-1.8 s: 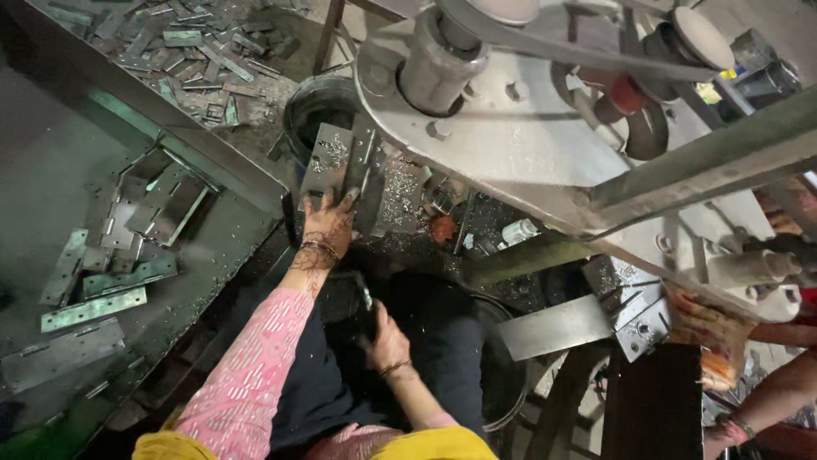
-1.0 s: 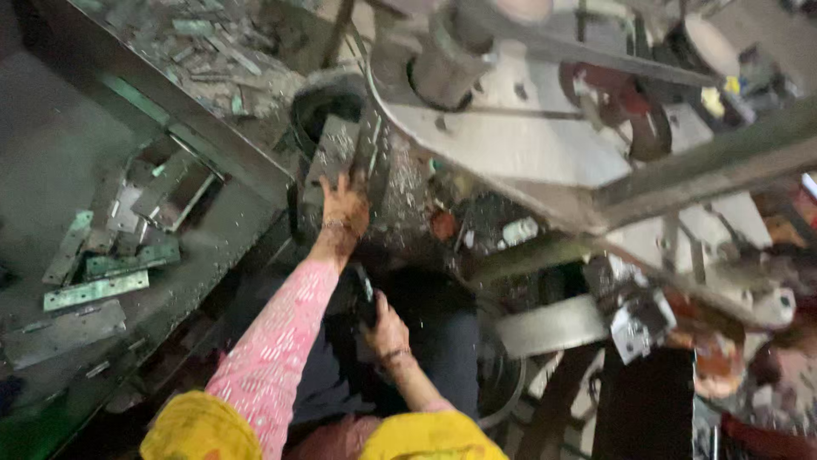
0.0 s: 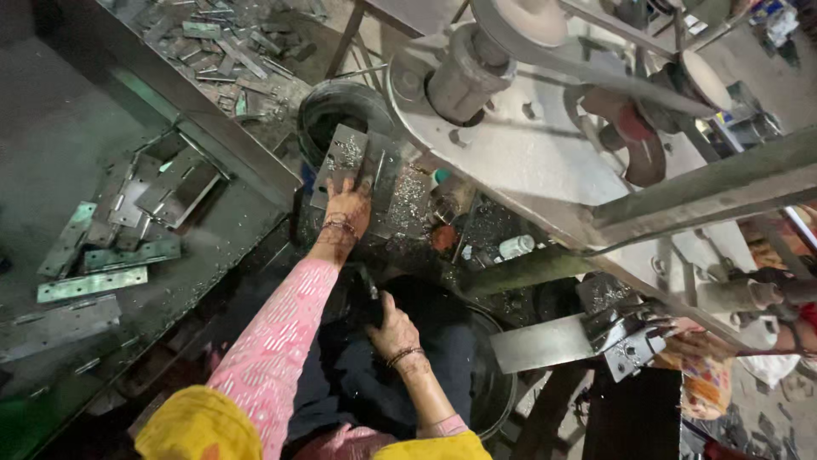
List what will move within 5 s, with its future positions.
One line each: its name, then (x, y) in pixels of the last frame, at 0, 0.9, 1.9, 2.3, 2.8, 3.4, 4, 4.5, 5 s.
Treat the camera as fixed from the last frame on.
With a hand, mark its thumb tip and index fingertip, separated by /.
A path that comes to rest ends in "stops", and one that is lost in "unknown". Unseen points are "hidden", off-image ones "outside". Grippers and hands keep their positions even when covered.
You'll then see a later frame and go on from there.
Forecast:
bent metal lever with black grip: (373, 294) (365, 302) (371, 295) (366, 305) (377, 298) (386, 297) (379, 296) (372, 305) (366, 312)
steel butt hinge: (378, 169) (383, 151) (380, 153) (388, 157) (377, 181) (377, 213) (403, 229) (377, 207) (374, 202)
left hand: (364, 207)/(368, 198) (373, 184)/(375, 175) (365, 186)/(367, 174) (370, 188)/(374, 174) (358, 220)/(359, 208) (357, 240)/(361, 230) (376, 216)/(369, 209) (355, 256)/(359, 231) (364, 244)/(366, 226)
right hand: (366, 331)/(383, 295) (358, 332)/(378, 296) (364, 330)/(381, 295) (353, 333)/(374, 303) (371, 335)/(386, 298) (375, 335)/(394, 300) (428, 250)/(439, 235) (373, 268)/(373, 241) (356, 351)/(380, 312)

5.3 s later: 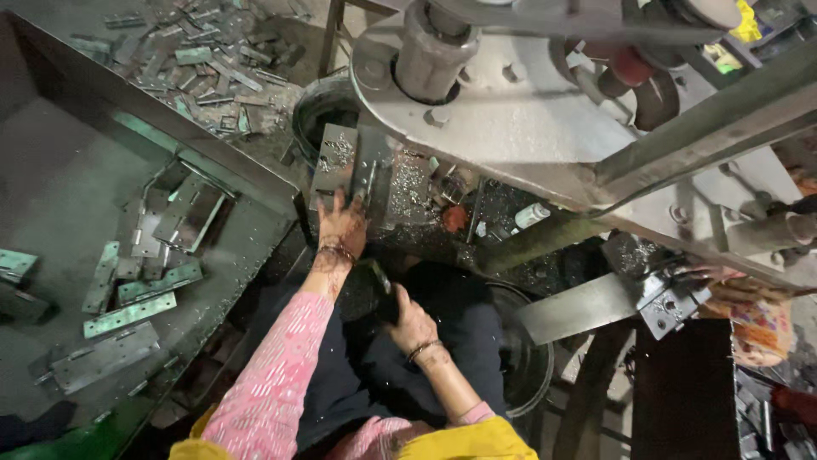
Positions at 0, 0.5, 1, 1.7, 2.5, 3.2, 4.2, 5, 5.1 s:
steel butt hinge: (370, 183) (369, 179) (368, 176) (366, 171) (369, 172) (371, 156) (364, 152) stops
left hand: (365, 221)/(362, 210) (365, 211)/(364, 199) (371, 213)/(368, 207) (368, 223)/(365, 219) (367, 218)/(365, 214) (366, 207)/(367, 195) (267, 249)/(259, 228) (138, 332)/(92, 340) (168, 317)/(118, 338)
right hand: (385, 326)/(400, 283) (379, 328)/(395, 290) (376, 328)/(391, 292) (377, 330)/(391, 295) (377, 329)/(391, 291) (378, 327)/(393, 288) (394, 312)/(405, 276) stops

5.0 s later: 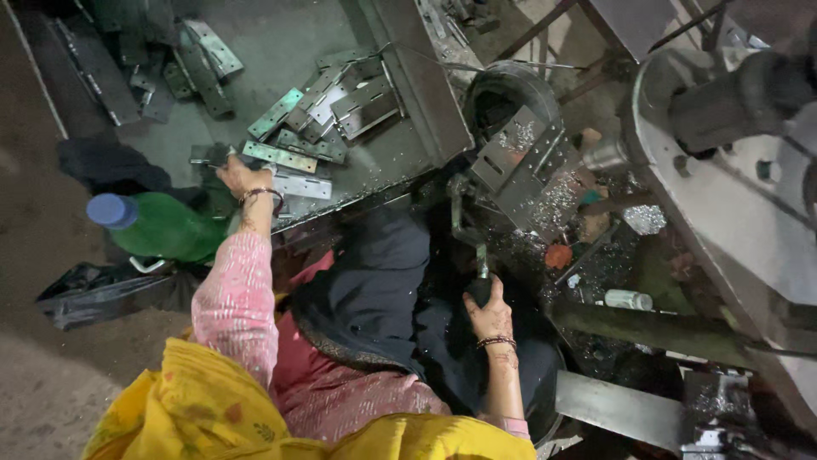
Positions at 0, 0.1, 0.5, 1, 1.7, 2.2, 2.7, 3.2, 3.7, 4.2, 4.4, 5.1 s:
bent metal lever with black grip: (483, 268) (481, 269) (481, 271) (477, 266) (456, 279) (462, 270) (471, 266) (465, 271) (460, 272) (470, 270) (471, 267) (475, 266)
steel butt hinge: (280, 157) (276, 159) (341, 172) (547, 182) (542, 176) (542, 161) (548, 159) (551, 158) (562, 143) (538, 170) (527, 187) (522, 209)
left hand: (263, 166)/(230, 148) (288, 171)/(245, 161) (318, 169)/(292, 149) (491, 231)/(511, 229) (480, 212)/(495, 198) (499, 197)/(501, 189) (512, 184)/(522, 170) (513, 181)/(519, 174) (526, 167)/(530, 161) (496, 194)/(495, 191) (474, 213)/(481, 203) (494, 204)/(494, 194)
right hand: (464, 295)/(492, 274) (464, 295)/(492, 273) (461, 297)/(488, 274) (454, 297)/(489, 271) (428, 301)/(466, 281) (436, 297)/(471, 276) (447, 299)/(478, 276) (441, 298)/(474, 274) (435, 295)/(467, 275) (447, 297)/(477, 274) (448, 296)/(479, 274) (486, 271)/(507, 260)

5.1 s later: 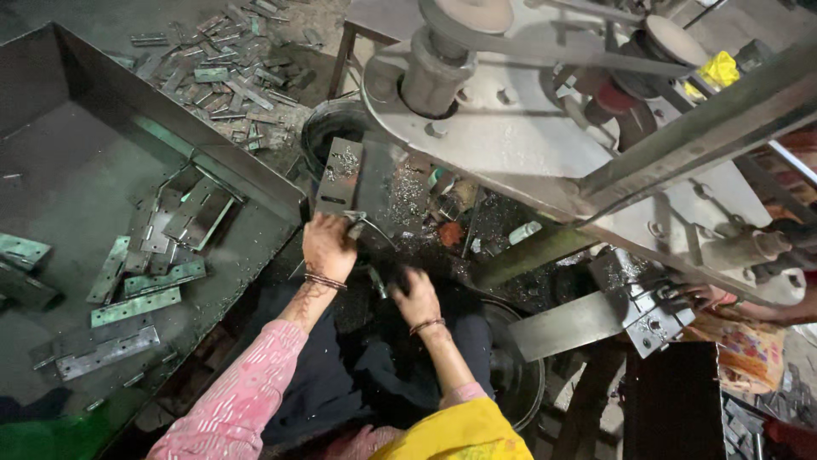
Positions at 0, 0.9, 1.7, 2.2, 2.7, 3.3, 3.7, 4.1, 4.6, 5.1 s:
bent metal lever with black grip: (380, 287) hidden (382, 293) (376, 300) (375, 306) (378, 294) (376, 299) (385, 288) (392, 290) (393, 288)
steel butt hinge: (361, 227) (371, 206) (374, 196) (373, 183) (377, 171) (377, 160) (381, 159) (385, 166) stops
steel butt hinge: (135, 307) (135, 307) (135, 307) (135, 307) (135, 307) (135, 307) (135, 307) (135, 307) (171, 281) (198, 274)
left hand: (354, 232)/(349, 223) (359, 241)/(367, 220) (364, 229)/(366, 216) (365, 217)/(366, 206) (369, 202)/(375, 185) (366, 198)/(369, 184) (369, 198)/(371, 187) (252, 266)/(249, 249) (167, 306)/(170, 276) (259, 276)/(262, 255)
right hand: (392, 285)/(403, 265) (374, 272)/(381, 237) (378, 329)/(394, 293) (366, 339)/(385, 302) (371, 338)/(388, 305) (374, 328)/(392, 294) (370, 336)/(388, 302) (381, 318)/(394, 287) (389, 323)/(405, 288) (392, 323)/(406, 288)

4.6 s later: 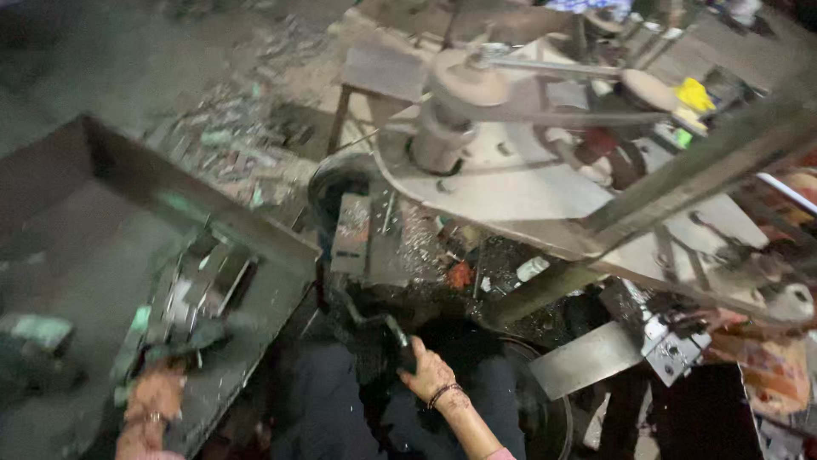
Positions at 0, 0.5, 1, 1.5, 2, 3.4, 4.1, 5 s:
bent metal lever with black grip: (402, 339) (404, 337) (409, 335) (408, 320) (398, 333) (395, 336) (393, 342) (392, 342)
steel butt hinge: (183, 348) (211, 338) (238, 329) (263, 321) (401, 272) (386, 235) (388, 233) (389, 221)
left hand: (177, 374)/(180, 342) (269, 335)/(271, 314) (267, 346)/(267, 315) (269, 316)/(257, 301) (392, 312)/(388, 280) (373, 269)/(371, 261) (374, 254)/(377, 238) (374, 237)/(380, 221)
right hand: (402, 374)/(414, 336) (405, 373)/(416, 336) (408, 375)/(418, 337) (402, 359)/(416, 325) (394, 370)/(407, 332) (393, 370)/(406, 337) (390, 375)/(404, 340) (385, 379)/(400, 349)

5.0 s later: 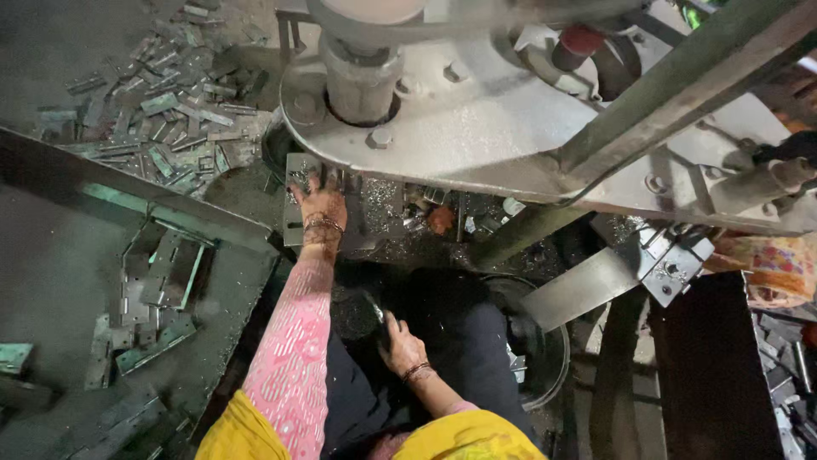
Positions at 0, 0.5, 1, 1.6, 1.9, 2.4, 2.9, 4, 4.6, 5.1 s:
steel butt hinge: (345, 187) (340, 215) (338, 248) (356, 238) (341, 230) (345, 219) (339, 210) (337, 195) (339, 184) (332, 219)
left hand: (338, 204)/(343, 184) (342, 260)/(333, 241) (336, 290)/(339, 274) (314, 245)/(291, 227) (339, 289)/(334, 253) (338, 262)/(338, 248) (340, 248)/(336, 239) (336, 228)/(335, 202) (338, 207)/(332, 189) (325, 301)/(316, 275)
right hand: (377, 351)/(389, 318) (378, 345)/(386, 307) (375, 338)/(385, 306) (386, 265)/(391, 249) (357, 280)/(347, 261) (379, 357)/(389, 316) (381, 351)/(388, 309) (374, 347)/(385, 306) (373, 349)/(384, 313) (380, 361)/(385, 319)

